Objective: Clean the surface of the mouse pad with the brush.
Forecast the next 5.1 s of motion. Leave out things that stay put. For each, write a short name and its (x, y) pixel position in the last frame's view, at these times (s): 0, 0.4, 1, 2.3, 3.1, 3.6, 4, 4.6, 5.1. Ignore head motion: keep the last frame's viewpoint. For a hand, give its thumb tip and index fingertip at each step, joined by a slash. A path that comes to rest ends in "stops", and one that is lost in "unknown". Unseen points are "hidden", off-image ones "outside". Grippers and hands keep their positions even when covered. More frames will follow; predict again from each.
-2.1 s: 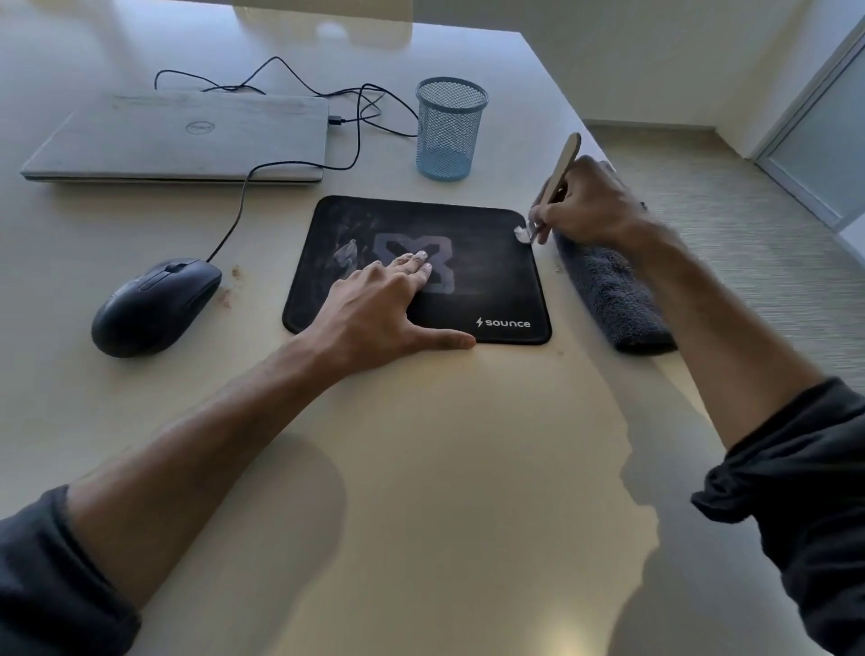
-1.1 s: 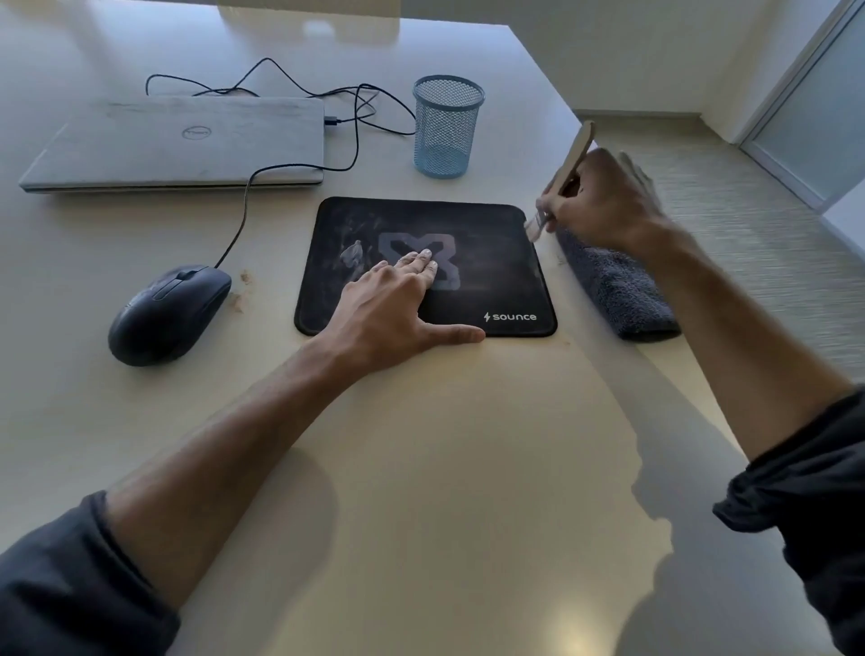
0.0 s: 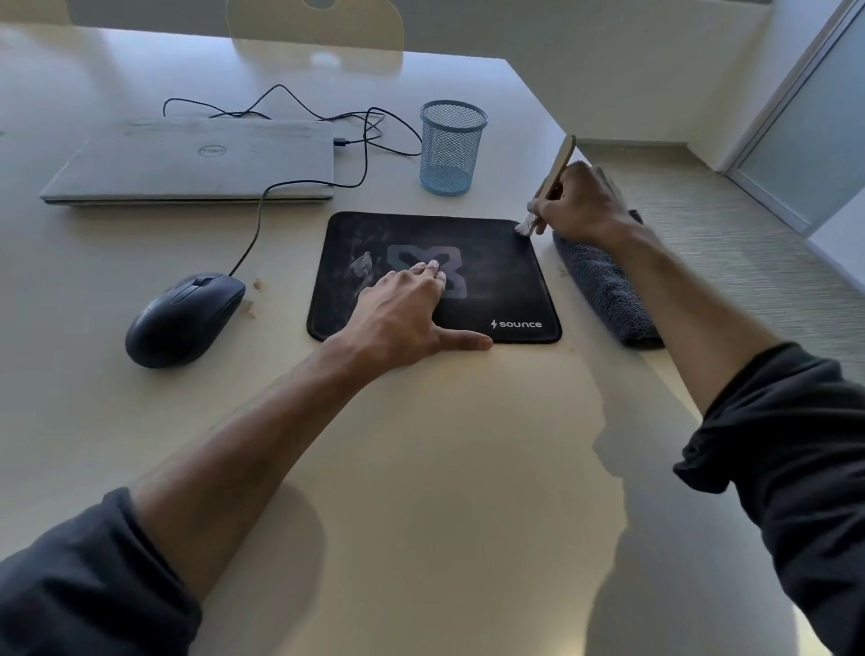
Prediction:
wooden-handled paint brush: (549, 184) (555, 205) (578, 248) (563, 265) (594, 266) (597, 267) (593, 267) (583, 265) (578, 263)
right hand: (532, 209)/(538, 220) (541, 229)/(552, 241) (558, 265)/(565, 281) (533, 290)/(534, 301) (565, 286)/(564, 300) (569, 283)/(566, 287) (566, 282)/(562, 291) (552, 284)/(549, 295) (545, 259)/(533, 270)

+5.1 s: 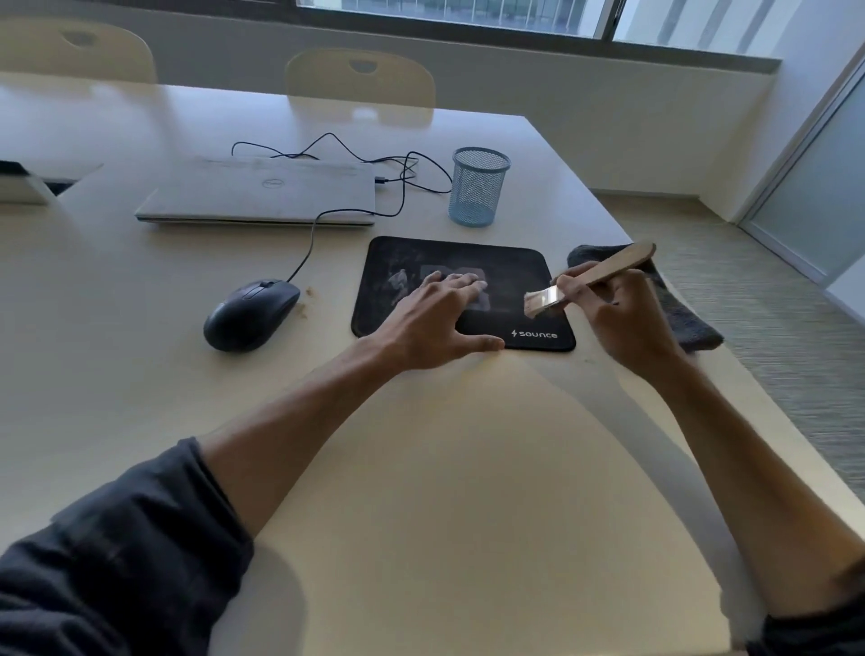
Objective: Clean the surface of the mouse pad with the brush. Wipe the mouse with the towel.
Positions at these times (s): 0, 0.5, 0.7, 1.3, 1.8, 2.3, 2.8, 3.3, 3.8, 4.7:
wooden-handled paint brush: (589, 277) (555, 283) (546, 282) (533, 277) (565, 273) (552, 291) (528, 253) (514, 199) (511, 118) (490, 177)
left hand: (505, 340)/(481, 276) (501, 308)/(501, 292) (492, 303)/(494, 286) (473, 302)/(475, 279) (396, 327)/(387, 303) (398, 343)/(390, 335) (381, 332)/(366, 305) (388, 344)/(382, 312) stops
right hand: (561, 274)/(550, 284) (537, 282)/(535, 280) (550, 280)/(551, 272) (559, 274)/(567, 263) (582, 252)/(583, 266) (549, 271)/(541, 283) (532, 238)/(521, 245) (525, 187)/(511, 192) (522, 108)/(511, 116) (539, 170)/(545, 171)

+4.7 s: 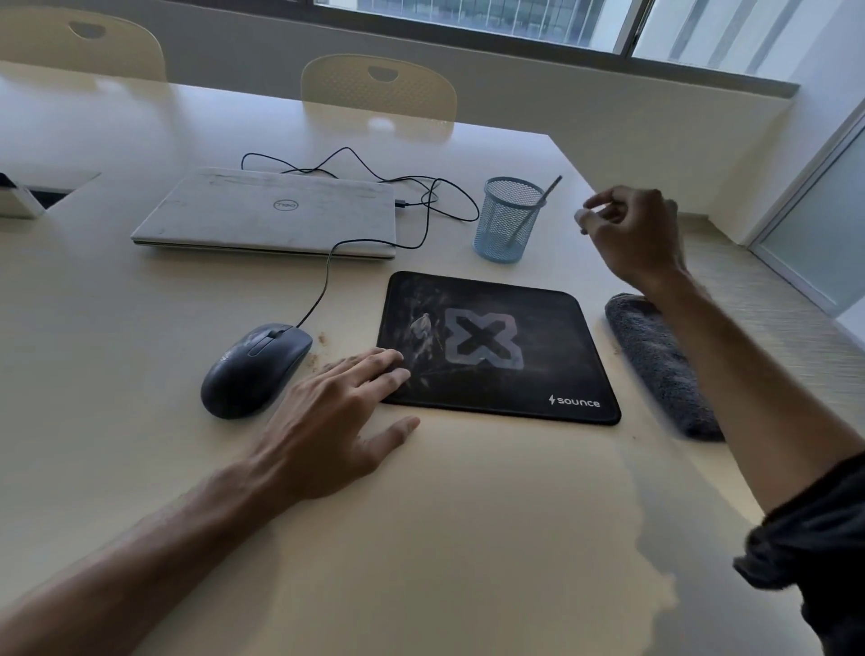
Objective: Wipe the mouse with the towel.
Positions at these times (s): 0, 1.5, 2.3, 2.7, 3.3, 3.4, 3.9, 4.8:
dark gray towel: (658, 365) (480, 304) (375, 323) (385, 283) (388, 295) (386, 303) (368, 364) (351, 375)
left hand: (414, 420)/(406, 369) (275, 395)/(221, 366) (257, 384)/(227, 363) (260, 386)/(223, 367) (259, 388)/(224, 369) (260, 387)/(225, 369) (267, 391)/(227, 373) (267, 397)/(218, 373)
right hand: (587, 216)/(590, 215) (489, 237)/(469, 238) (247, 345)/(213, 350) (287, 298)/(246, 305) (286, 312)/(245, 310) (281, 321)/(241, 324) (280, 305)/(255, 300) (252, 323)/(227, 320)

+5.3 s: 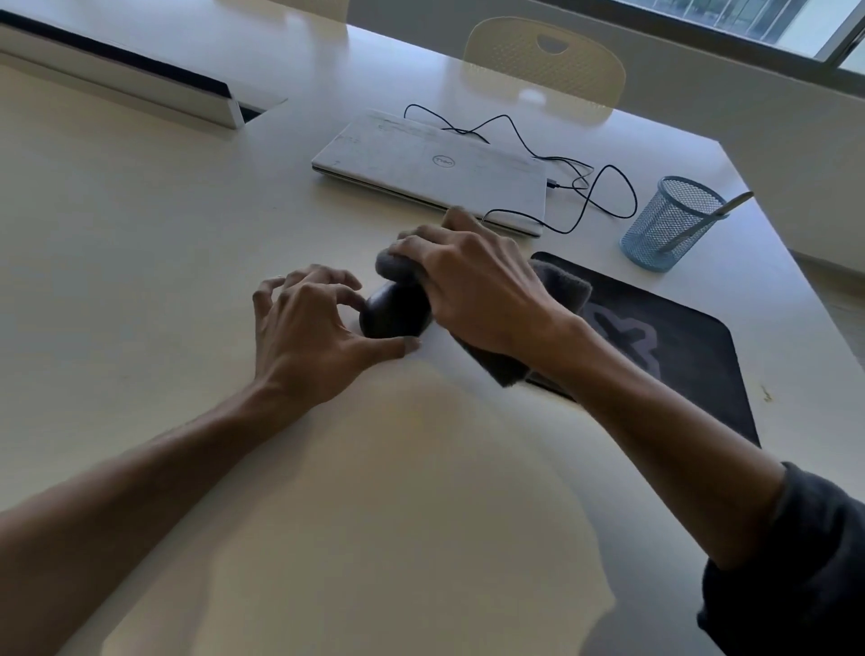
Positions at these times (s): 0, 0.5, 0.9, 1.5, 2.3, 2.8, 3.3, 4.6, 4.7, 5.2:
dark gray towel: (497, 361) (551, 306) (528, 312) (526, 418) (512, 407) (520, 368) (516, 340) (507, 340) (501, 344) (496, 344)
right hand: (407, 271)/(383, 254) (416, 309)/(385, 294) (414, 342)/(380, 338) (457, 316)/(441, 283) (453, 298)/(439, 283) (453, 279)/(435, 271) (440, 262)/(417, 253) (429, 264)/(404, 260) (411, 267)/(389, 268) (422, 264)/(406, 263)

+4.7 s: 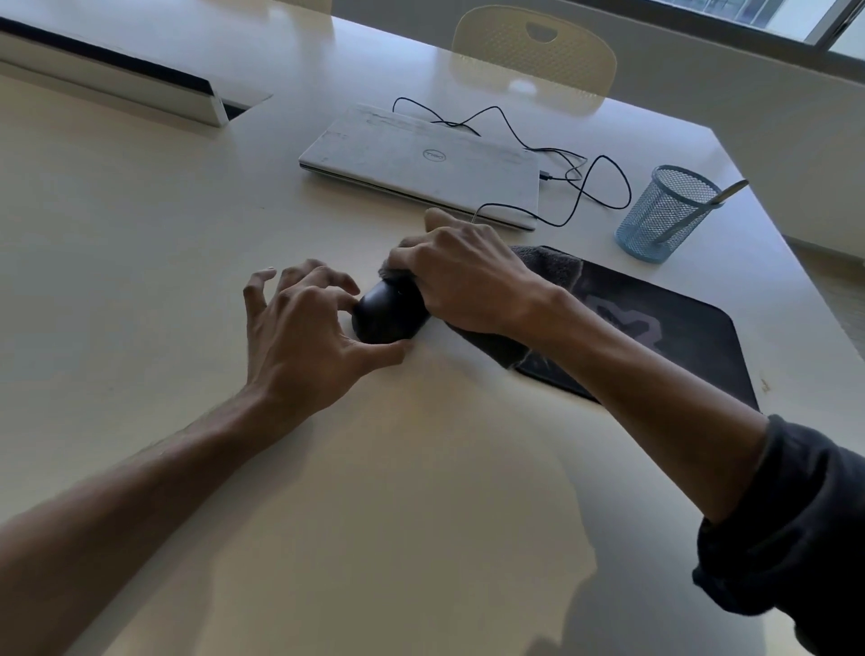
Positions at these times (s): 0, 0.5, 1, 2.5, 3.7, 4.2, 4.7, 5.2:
dark gray towel: (497, 342) (492, 342) (479, 332) (570, 352) (506, 380) (499, 390) (490, 384) (496, 379)
right hand: (403, 265)/(381, 267) (415, 262)/(399, 261) (418, 246)/(397, 242) (430, 345)/(409, 317) (453, 283)/(442, 278) (446, 285)/(438, 279) (431, 280)/(416, 269) (433, 278)/(415, 266)

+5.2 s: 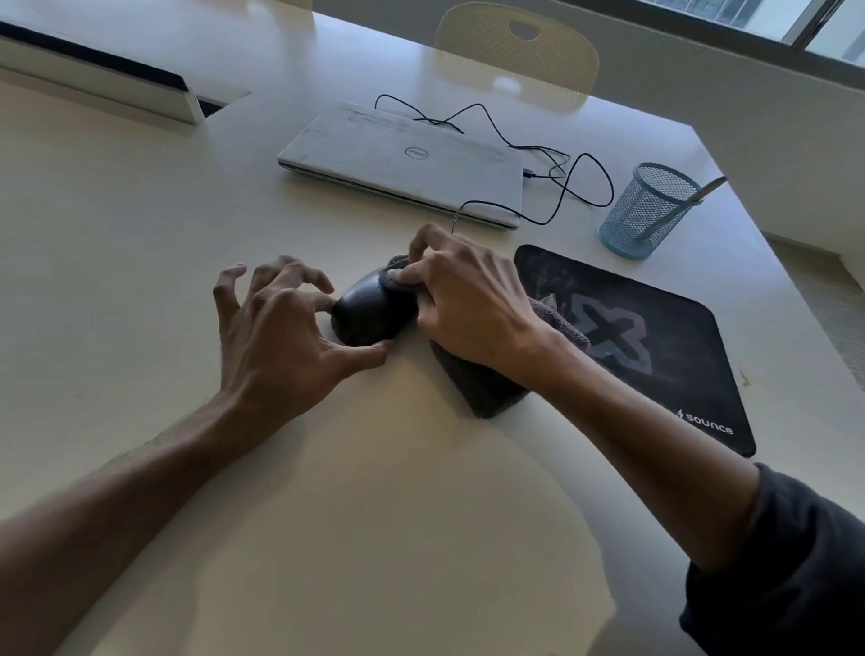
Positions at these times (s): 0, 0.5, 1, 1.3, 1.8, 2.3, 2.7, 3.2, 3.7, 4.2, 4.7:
dark gray towel: (480, 379) (480, 377) (484, 372) (479, 371) (472, 385) (467, 394) (503, 291) (490, 307) (500, 345) (510, 347) (502, 387)
right hand: (415, 277)/(396, 266) (409, 279)/(381, 266) (411, 275)/(380, 262) (412, 273)/(381, 258) (389, 298)/(361, 282) (383, 312)/(360, 294) (423, 212)/(385, 204) (415, 252)/(376, 256) (422, 265)/(384, 258) (432, 264)/(404, 256) (433, 292)/(413, 288)

